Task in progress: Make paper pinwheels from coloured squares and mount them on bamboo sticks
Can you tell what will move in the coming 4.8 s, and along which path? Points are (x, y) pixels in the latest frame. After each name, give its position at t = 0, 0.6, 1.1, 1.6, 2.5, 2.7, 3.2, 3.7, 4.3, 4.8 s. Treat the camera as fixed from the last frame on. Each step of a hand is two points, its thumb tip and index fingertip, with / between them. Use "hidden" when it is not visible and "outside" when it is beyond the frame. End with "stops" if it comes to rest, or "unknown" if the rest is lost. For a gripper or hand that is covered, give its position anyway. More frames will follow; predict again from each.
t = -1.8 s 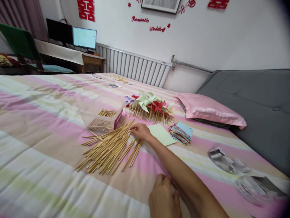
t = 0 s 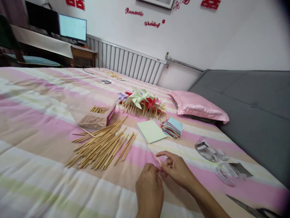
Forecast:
bamboo stick: (154, 156) (147, 154) (148, 148) stops
light blue paper square: (175, 124) (175, 124) (175, 124) (175, 124) (176, 121) (176, 121) (178, 122) (194, 116) (193, 151) (189, 150)
small stack of coloured paper squares: hidden hidden hidden hidden (180, 126) (180, 126) (180, 126) (200, 120) (215, 159) (215, 159)
left hand: (154, 173)/(160, 171) (153, 161)/(151, 159) (160, 162)/(156, 160) (159, 162)/(156, 159) (157, 162)/(154, 160) (157, 162)/(155, 160) (157, 162)/(155, 160) (156, 162)/(154, 160) (160, 162)/(156, 160) (164, 161)/(161, 158)
right hand: (161, 164)/(155, 155) (160, 175)/(154, 156) (187, 151)/(185, 146) (187, 135)/(186, 131) (178, 128)/(179, 127) (178, 129)/(179, 128) (182, 129)/(179, 127) (204, 127)/(202, 121) (204, 156)/(199, 143) (193, 161)/(188, 150)

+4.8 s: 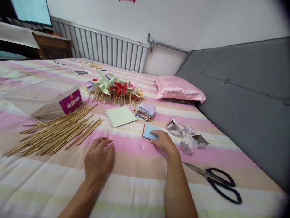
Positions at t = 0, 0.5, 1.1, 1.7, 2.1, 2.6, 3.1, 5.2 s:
light blue paper square: (150, 131) (152, 130) (151, 130) (122, 126) (117, 146) (120, 149) (116, 147) (117, 148)
round clear plastic pin container: (188, 145) (188, 145) (188, 145) (188, 145) (188, 145) (188, 145) (188, 145) (181, 147)
left hand: (112, 144)/(112, 141) (127, 139)/(126, 137) (121, 146)/(122, 145) (105, 135)/(121, 137) (119, 143)/(119, 142) (120, 144)/(119, 149) (116, 142)/(116, 144) (117, 144)/(115, 150)
right hand: (152, 141)/(151, 132) (153, 138)/(153, 130) (155, 134)/(152, 132) (137, 132)/(128, 131) (131, 149)/(125, 145) (179, 136)/(186, 137) (180, 136)/(180, 136) (177, 143)/(178, 145)

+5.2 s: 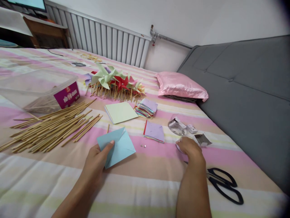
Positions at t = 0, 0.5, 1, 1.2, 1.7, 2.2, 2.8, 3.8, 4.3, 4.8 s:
light blue paper square: (117, 147) (117, 147) (117, 147) (117, 147) (117, 147) (117, 147) (120, 150) (117, 157) (111, 162) (111, 162)
round clear plastic pin container: (182, 146) (182, 145) (180, 142) stops
small metal pin fastener: hidden hidden hidden hidden hidden (174, 136) (150, 127) (135, 136) (128, 135) (119, 144)
right hand: (178, 142)/(180, 144) (178, 140)/(181, 141) (177, 138)/(180, 139) (176, 136)/(179, 141) (175, 136)/(177, 141) (175, 136)/(178, 137) (149, 127)/(150, 127) (137, 137)/(134, 138) (129, 134)/(128, 134) (122, 141)/(117, 143)

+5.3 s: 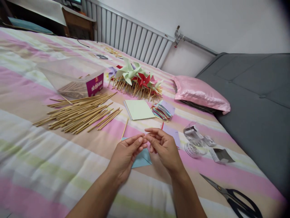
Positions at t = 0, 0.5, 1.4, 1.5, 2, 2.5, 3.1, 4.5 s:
left hand: (144, 139)/(145, 136) (138, 137)/(141, 134) (139, 137)/(141, 135) (140, 137)/(142, 134) (146, 139)/(145, 135) (145, 140)/(145, 137) (145, 139)/(145, 138) (144, 137)/(146, 144)
right hand: (148, 136)/(145, 131) (146, 138)/(139, 132) (144, 139)/(139, 131) (145, 138)/(142, 129) (144, 138)/(142, 137) (144, 139)/(143, 139) (144, 139)/(143, 137) (144, 136)/(141, 138)

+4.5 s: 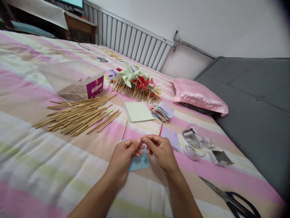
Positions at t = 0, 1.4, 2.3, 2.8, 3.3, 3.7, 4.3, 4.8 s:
small metal pin fastener: (142, 140) (142, 140) (155, 137) stops
right hand: (143, 138)/(140, 140) (143, 139)/(141, 140) (157, 137)/(155, 140) (157, 137)/(155, 141) (157, 137)/(155, 135) (156, 139)/(152, 139) (160, 147)/(158, 151) (161, 135)/(161, 138)

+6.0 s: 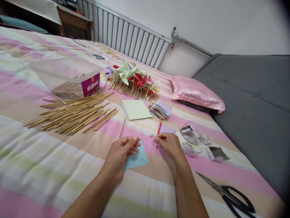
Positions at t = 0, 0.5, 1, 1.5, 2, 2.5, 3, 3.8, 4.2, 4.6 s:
light blue paper square: (137, 156) (132, 154) (135, 146) (135, 146) (132, 145) (134, 146) (138, 155) (136, 156) (137, 156) (139, 155)
left hand: (139, 137)/(140, 142) (121, 126)/(124, 131) (119, 126)/(120, 131) (137, 134)/(138, 137) (135, 134)/(135, 134) (135, 135)/(137, 132) (143, 141)/(145, 142) (144, 145)/(144, 151) (145, 144)/(145, 153) (148, 150)/(147, 149)
right hand: (157, 139)/(155, 142) (139, 147)/(142, 136) (137, 143)/(140, 129) (141, 142)/(142, 128) (155, 130)/(155, 121) (151, 146)/(146, 136) (152, 159)/(146, 159) (144, 155)/(147, 159) (143, 159)/(148, 161) (145, 158)/(150, 156)

